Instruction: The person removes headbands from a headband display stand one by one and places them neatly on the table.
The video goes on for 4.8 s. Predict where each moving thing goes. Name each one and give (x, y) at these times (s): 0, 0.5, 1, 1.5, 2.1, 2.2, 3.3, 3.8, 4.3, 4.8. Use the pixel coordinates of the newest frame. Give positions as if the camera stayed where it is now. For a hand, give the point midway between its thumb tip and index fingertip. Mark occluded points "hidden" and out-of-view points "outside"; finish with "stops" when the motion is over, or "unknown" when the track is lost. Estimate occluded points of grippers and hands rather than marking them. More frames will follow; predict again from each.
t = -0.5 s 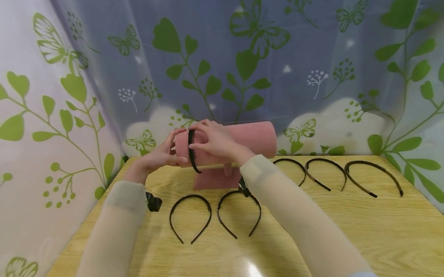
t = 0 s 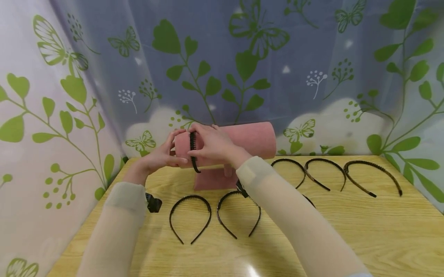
black toothed headband: (193, 149) (211, 149) (229, 145) (232, 146) (239, 145) (243, 144) (268, 140) (268, 140) (279, 142) (291, 156)
right hand: (190, 143) (206, 142) (225, 140) (227, 138) (232, 140) (236, 139) (261, 138) (261, 138) (273, 139) (291, 153)

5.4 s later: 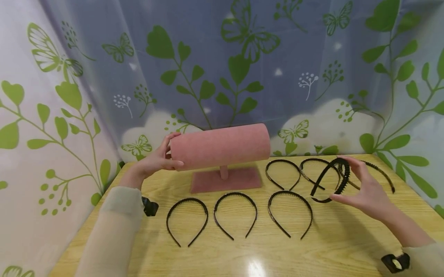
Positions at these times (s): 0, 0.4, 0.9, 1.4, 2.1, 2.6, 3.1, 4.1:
black toothed headband: (333, 179) (354, 188) (352, 202) (349, 215) (348, 222) (352, 222) (353, 222) (341, 215)
right hand: (329, 173) (343, 178) (334, 188) (324, 200) (321, 208) (332, 199) (347, 204) (349, 207)

